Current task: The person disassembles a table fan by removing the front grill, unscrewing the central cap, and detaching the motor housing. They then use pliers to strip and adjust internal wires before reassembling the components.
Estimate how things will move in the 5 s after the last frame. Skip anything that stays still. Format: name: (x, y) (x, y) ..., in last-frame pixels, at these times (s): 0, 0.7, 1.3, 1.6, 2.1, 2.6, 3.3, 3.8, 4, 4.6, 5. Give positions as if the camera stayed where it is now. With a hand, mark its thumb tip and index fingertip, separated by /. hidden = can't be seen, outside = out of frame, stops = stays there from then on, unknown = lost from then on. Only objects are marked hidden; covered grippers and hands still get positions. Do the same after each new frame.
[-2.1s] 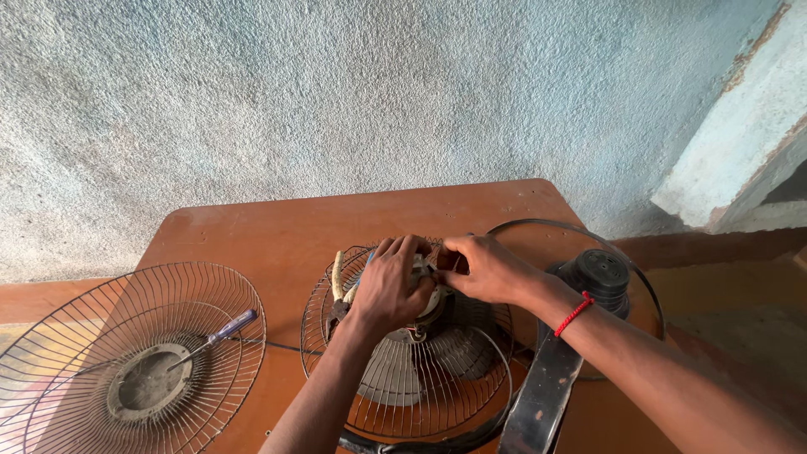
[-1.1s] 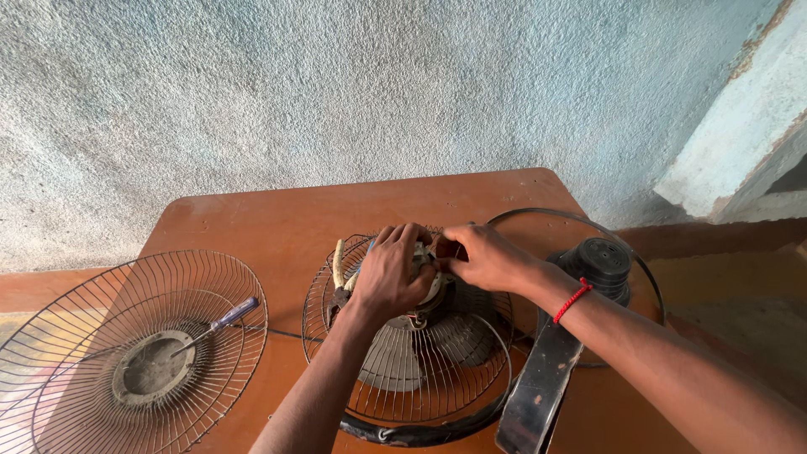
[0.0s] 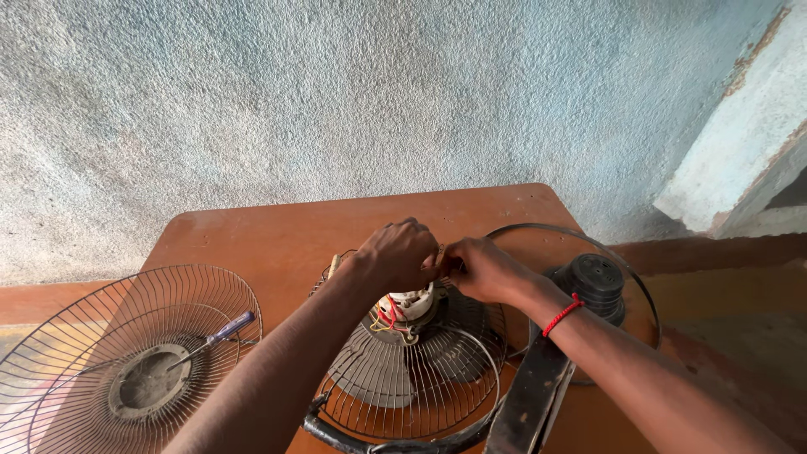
left hand: (437, 270)/(425, 265) (426, 277)/(427, 266) stops

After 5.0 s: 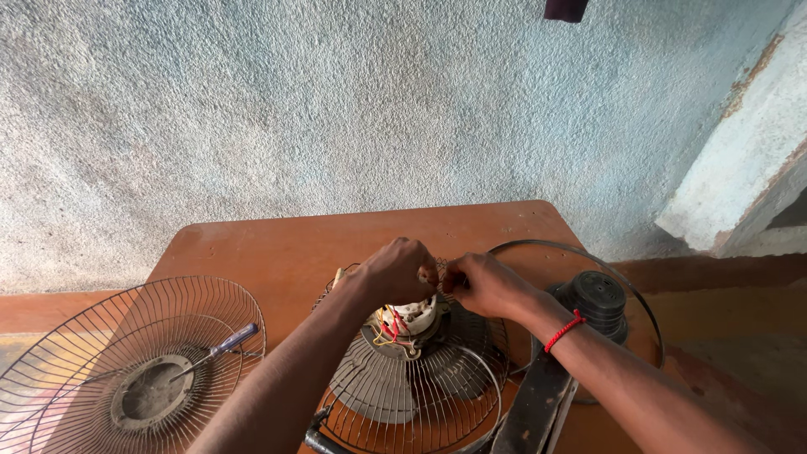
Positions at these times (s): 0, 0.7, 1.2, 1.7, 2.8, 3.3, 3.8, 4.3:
small dark metal screw: hidden hidden hidden (413, 263) (302, 286) (290, 316) (292, 299) hidden
left hand: (426, 290)/(434, 281) (435, 280)/(410, 283) (418, 251)/(399, 270) (403, 248)/(396, 264) (299, 286)/(300, 285) (284, 320)/(285, 314) (279, 314)/(288, 302) (284, 306)/(296, 296)
right hand: (456, 290)/(449, 288) (458, 289)/(449, 287) (456, 288)/(448, 285) (428, 275)/(424, 268) (309, 292)/(312, 284) (299, 318)/(296, 313) (304, 299)/(299, 298) (318, 287)/(315, 287)

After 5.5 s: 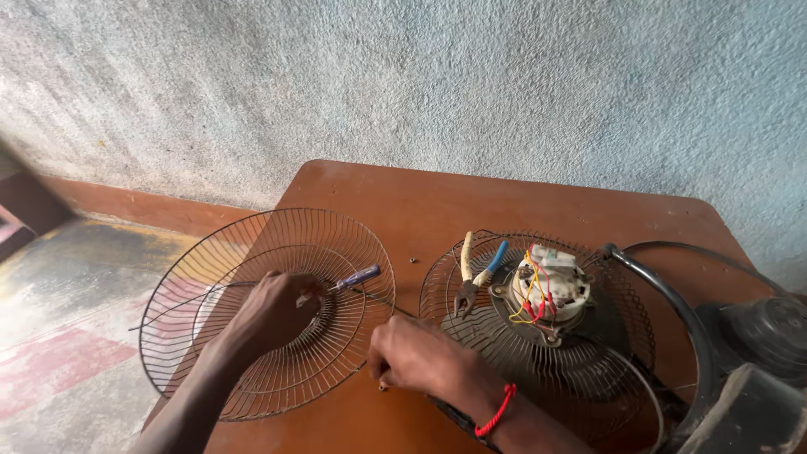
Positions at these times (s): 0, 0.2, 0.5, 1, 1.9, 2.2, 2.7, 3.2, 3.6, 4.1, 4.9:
small metal nut: (383, 386) (381, 385) hidden hidden (316, 308) (326, 291) (344, 262) (363, 230) (467, 211) (564, 234) hidden
left hand: (316, 300)/(324, 292) (297, 308)/(302, 303) (284, 316)/(292, 308) (283, 318)/(290, 310) (313, 305)/(319, 313) (294, 309)/(295, 320) (289, 297)/(285, 315) (365, 226)/(363, 254) (457, 209)/(462, 228) (551, 231)/(553, 244) (629, 265)/(614, 260)
right hand: (388, 384)/(381, 377) (382, 381)/(379, 378) (381, 371)/(386, 378) (373, 353)/(368, 346) (320, 308)/(320, 300) (320, 310)/(322, 300) (334, 290)/(333, 284) (373, 235)/(374, 225) (474, 217)/(472, 206) (574, 239)/(574, 229) (702, 369)/(708, 381)

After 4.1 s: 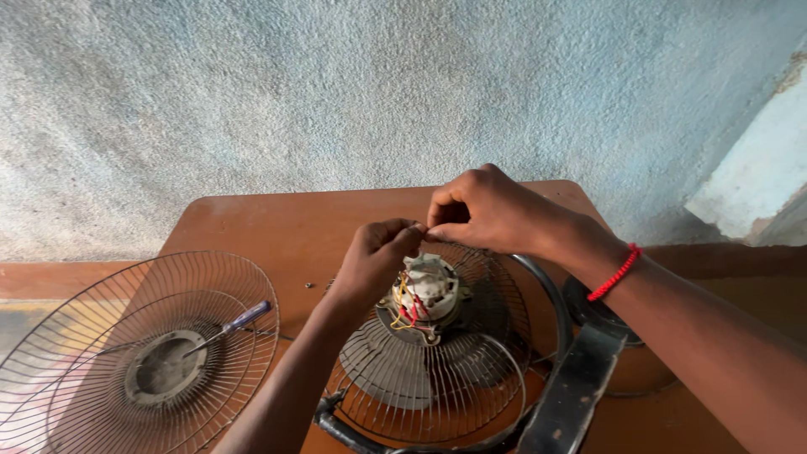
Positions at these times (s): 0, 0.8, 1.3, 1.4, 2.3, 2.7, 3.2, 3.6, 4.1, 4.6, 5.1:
thin metal-tipped screwdriver: hidden hidden hidden hidden (634, 291) (606, 283) (598, 278) (600, 280) (603, 279) (607, 268) (601, 270)
left hand: (418, 230)/(427, 241) (486, 249)/(478, 246) (505, 255)/(494, 255) (508, 258)/(498, 259) (531, 268)/(521, 273) (554, 261)/(543, 265) (555, 261)/(548, 266) (557, 267)/(551, 272) (556, 271)/(556, 252) (553, 260)/(557, 237) (555, 252)/(552, 235)
right hand: (434, 235)/(435, 225) (579, 324)/(585, 333) (603, 378)/(580, 357) (611, 368)/(593, 354) (627, 294)/(628, 303) (606, 282)/(604, 283) (602, 282)/(608, 283) (605, 283)/(607, 284) (611, 283)/(609, 282) (615, 273)/(613, 281) (609, 275)/(614, 290)

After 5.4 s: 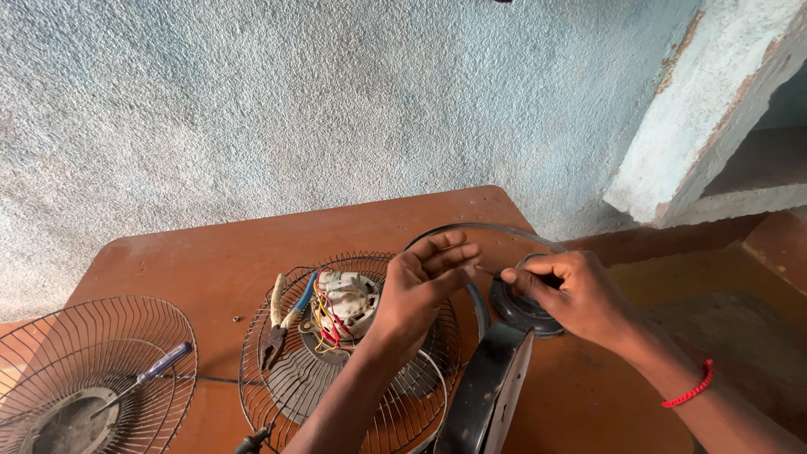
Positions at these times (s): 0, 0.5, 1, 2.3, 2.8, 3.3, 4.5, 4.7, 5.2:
thin metal-tipped screwdriver: (504, 276) (504, 274) (502, 276) (524, 315) hidden hidden hidden hidden hidden
left hand: (466, 264)/(464, 241) (463, 265)/(462, 253) (468, 263)/(464, 258) (453, 287)/(455, 276) (447, 286)/(448, 278) (441, 288)/(441, 278) (296, 305)/(297, 292) (307, 307)/(313, 288) (314, 304)/(319, 300)
right hand: (509, 279)/(512, 289) (508, 276)/(526, 298) (507, 279)/(508, 283) (515, 318)/(521, 314) (512, 325)/(514, 319) (511, 340)/(505, 332) (363, 279)/(360, 266) (350, 289)/(342, 273) (357, 292)/(348, 282)

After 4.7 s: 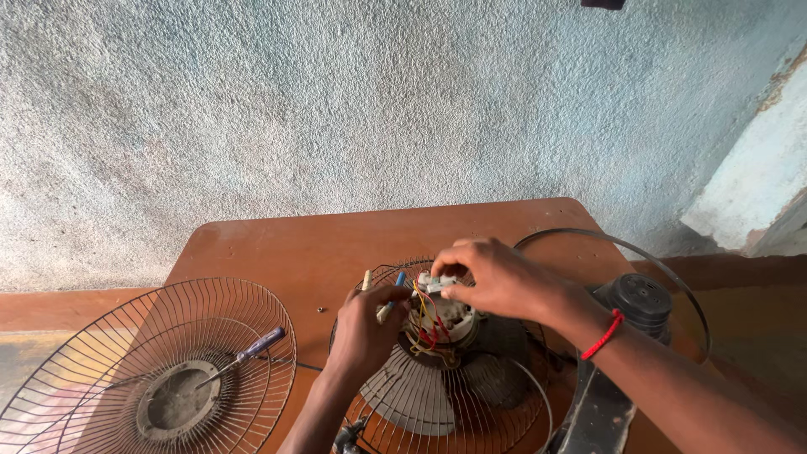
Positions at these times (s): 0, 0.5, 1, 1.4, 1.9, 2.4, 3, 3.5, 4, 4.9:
red and yellow motor wires: (427, 323) (427, 323) (427, 323) (427, 323) (415, 312) (406, 307) (403, 307) (397, 301) stops
left hand: (398, 304)/(403, 287) (404, 302)/(406, 299) (405, 303)/(404, 298) (404, 303)/(404, 294) (433, 317)/(403, 299) (400, 303)/(402, 297) (403, 308)/(394, 303) (400, 300)/(381, 289) (405, 303)/(380, 296) (403, 293)/(376, 296)

